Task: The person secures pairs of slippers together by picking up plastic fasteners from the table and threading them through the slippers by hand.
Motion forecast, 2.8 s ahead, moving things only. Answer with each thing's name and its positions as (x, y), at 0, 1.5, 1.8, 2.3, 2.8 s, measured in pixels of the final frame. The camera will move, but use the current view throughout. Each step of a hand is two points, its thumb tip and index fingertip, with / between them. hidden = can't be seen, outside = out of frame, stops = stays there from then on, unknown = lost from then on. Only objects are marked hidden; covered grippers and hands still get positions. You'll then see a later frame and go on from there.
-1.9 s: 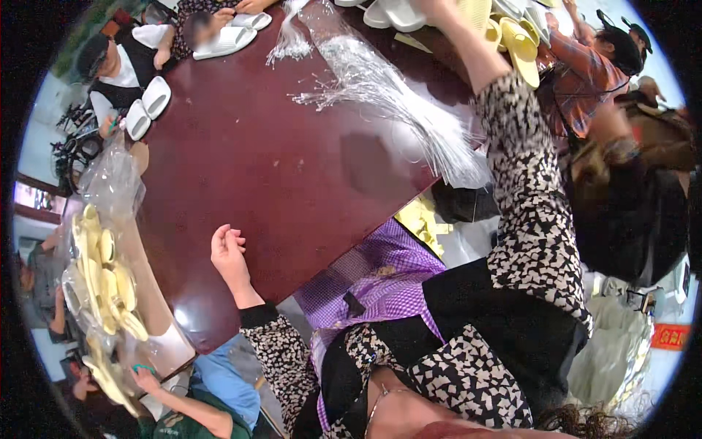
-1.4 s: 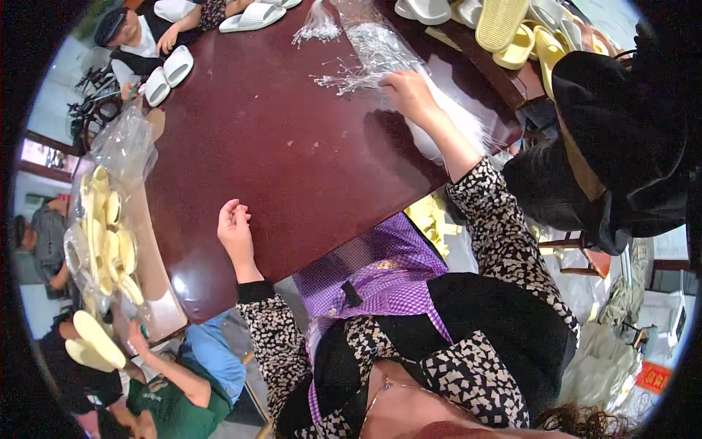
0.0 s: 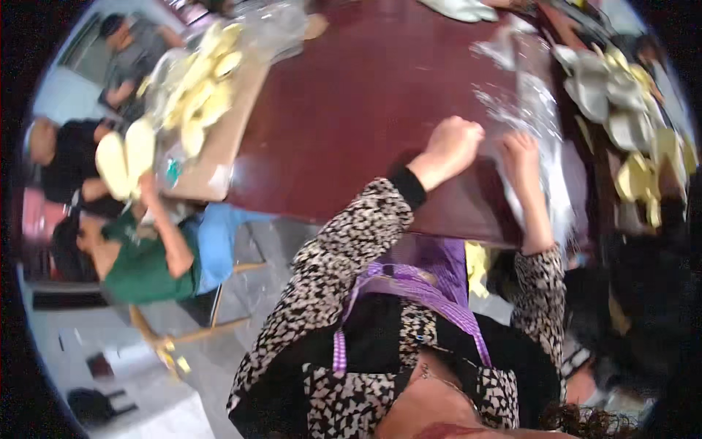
clear plastic fastener: (490, 132) (411, 145) (410, 129) (417, 129) (419, 131)
left hand: (477, 136)/(475, 141) (364, 153)/(365, 151) (353, 156)/(353, 150) (345, 156)/(340, 147) (329, 160)/(321, 151)
right hand: (501, 145)/(501, 143) (434, 143)/(429, 139) (433, 127)/(431, 124) stops

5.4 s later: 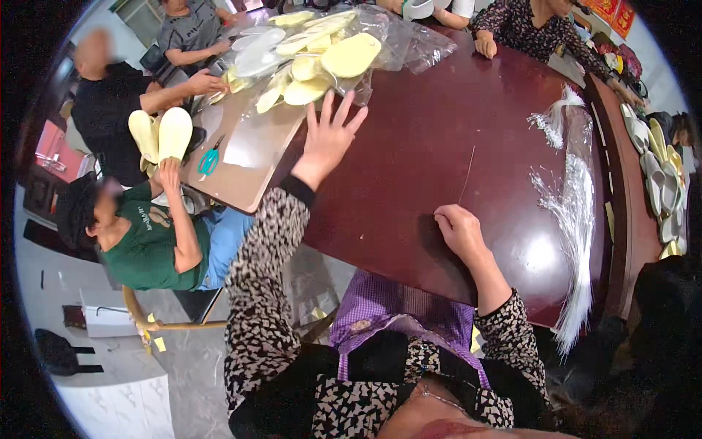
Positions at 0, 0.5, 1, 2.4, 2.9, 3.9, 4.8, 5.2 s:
clear plastic fastener: (450, 209) (456, 214) (456, 215) (432, 217) (430, 217) (429, 216) (463, 201) (492, 182)
plastic bag of yellow slippers: (324, 57) (329, 51) (314, 48) (304, 55) stops
left hand: (350, 138)/(362, 110) (326, 90)/(340, 70) (311, 79)/(318, 64) (317, 215)/(301, 195) (329, 219)/(317, 200) (316, 219)/(306, 203) (317, 229)/(312, 217) (305, 181)/(301, 169)
right hand: (441, 216)/(441, 213) (441, 225)/(441, 222) (443, 226)/(443, 223) (440, 220)/(440, 216) (440, 220)/(440, 216) (439, 218)/(438, 214) (461, 207)/(461, 203) (490, 200)/(489, 196)

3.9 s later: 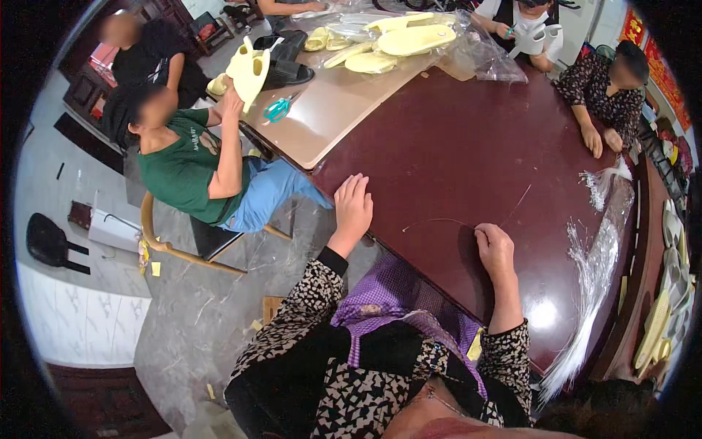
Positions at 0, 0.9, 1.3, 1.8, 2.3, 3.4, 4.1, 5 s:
clear plastic fastener: (472, 226) (507, 222) (537, 215) (531, 244) (534, 251) (453, 292) (451, 293) (517, 205)
yellow slipper: hidden (427, 90) (427, 90) (436, 98) (433, 171) (441, 242) (441, 242) (435, 227)
left hand: (367, 193)/(362, 176) (366, 203)/(365, 190) (377, 153)/(378, 141) (419, 111)/(416, 97) (453, 172)/(443, 170) (432, 291)/(436, 287) (421, 303)/(424, 300) (450, 231)/(451, 228)
right hand: (480, 231)/(480, 228) (503, 228)/(504, 224) (530, 230)/(530, 226) (528, 263)/(527, 259) (504, 251)/(505, 248) (468, 307)/(469, 303) (473, 293)/(472, 291) (520, 205)/(526, 209)

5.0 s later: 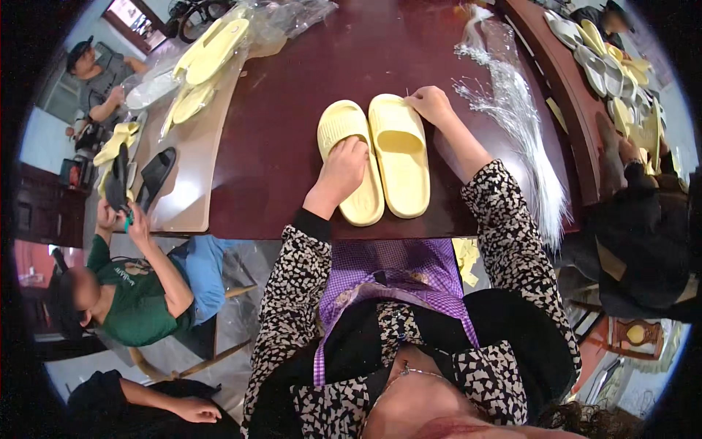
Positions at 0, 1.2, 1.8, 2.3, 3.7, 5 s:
clear plastic fastener: (404, 100) (408, 84) (339, 103) (355, 106) (374, 113) (372, 125)
yellow slipper: (350, 160) (348, 156) (349, 161) (360, 166) (379, 188) (379, 188)
left hand: (365, 156)/(364, 153) (370, 171)/(367, 169) (367, 155)/(364, 152) (383, 166)/(379, 160) (367, 112)/(371, 114) (365, 124)/(369, 124)
right hand: (407, 99)/(415, 100) (409, 84)/(407, 86) (347, 106)/(345, 106) (359, 112)/(357, 113) (381, 114)/(378, 113) (380, 126)/(377, 124)

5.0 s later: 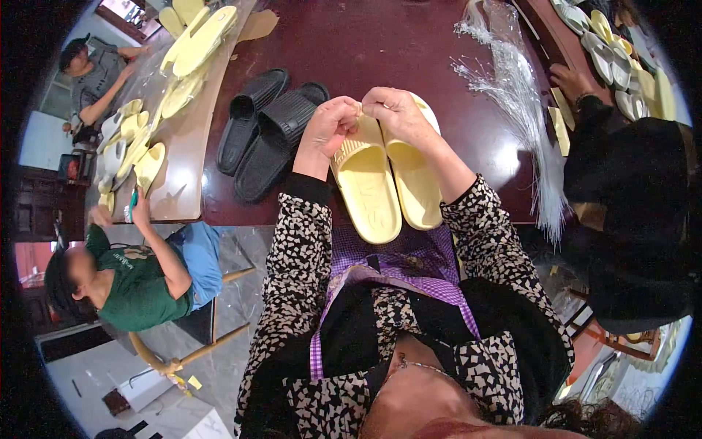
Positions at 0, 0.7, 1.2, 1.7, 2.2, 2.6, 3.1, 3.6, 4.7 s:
clear plastic fastener: (361, 109) (358, 109) (358, 112) (360, 107) (358, 110) (361, 96) (371, 97) hidden hidden
yellow slipper: (365, 179) (365, 179) (365, 179) (365, 179) (365, 179) (365, 179) (365, 179) (397, 147) hidden
yellow slipper: (417, 170) (417, 170) (417, 170) (417, 170) (417, 170) (417, 170) (415, 153) (438, 108) hidden
black slipper: (249, 119) (249, 119) (249, 119) (249, 119) (249, 119) (249, 119) (249, 119) (249, 119) (291, 106)
black slipper: (278, 140) (278, 140) (278, 140) (278, 140) (278, 140) (278, 140) (278, 140) (278, 140) (334, 139)
left hand: (353, 107)/(357, 107) (351, 109)/(352, 111) (352, 111)/(352, 114) (352, 108)/(355, 105) (353, 113)/(354, 110) (352, 106)/(354, 100) (313, 199)/(309, 184) (309, 197)/(302, 183) (314, 122)/(305, 109)
right hand: (368, 110)/(365, 107) (366, 110)/(364, 110) (364, 114)/(362, 114) (367, 108)/(364, 108) (366, 112)/(365, 113) (372, 94)/(372, 90) (394, 154)/(407, 151) (424, 114)/(435, 116) (505, 101)/(503, 97)

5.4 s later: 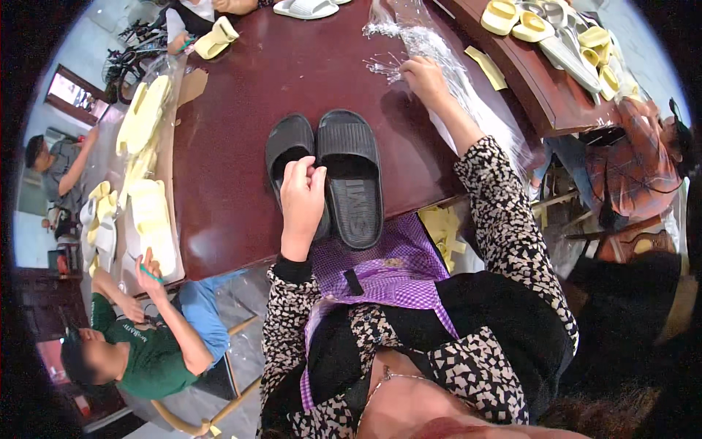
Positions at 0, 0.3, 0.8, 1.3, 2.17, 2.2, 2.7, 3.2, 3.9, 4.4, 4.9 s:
clear plastic fastener: hidden (378, 67) (368, 64) (322, 71) (294, 118) (291, 122) (333, 84) (315, 164) (338, 168) (330, 196) (324, 163)
left hand: (323, 167)/(313, 157) (352, 106)/(347, 96) (366, 70)/(366, 63) (270, 69)/(272, 69) (232, 136)/(236, 133) (232, 141)/(236, 138) (230, 181)/(213, 171) (305, 185)/(302, 175) (322, 246)/(323, 234) (311, 211)/(311, 203) (315, 174)/(314, 170)
right hand: (406, 71)/(402, 69) (388, 67)/(386, 63) (380, 72)/(377, 59) (427, 86)/(422, 75) (326, 106)/(311, 94) (330, 106)/(315, 96) (341, 135)/(329, 129) (337, 159)/(322, 149) (375, 232)/(360, 224) (359, 199)/(350, 193) (343, 160)/(338, 156)

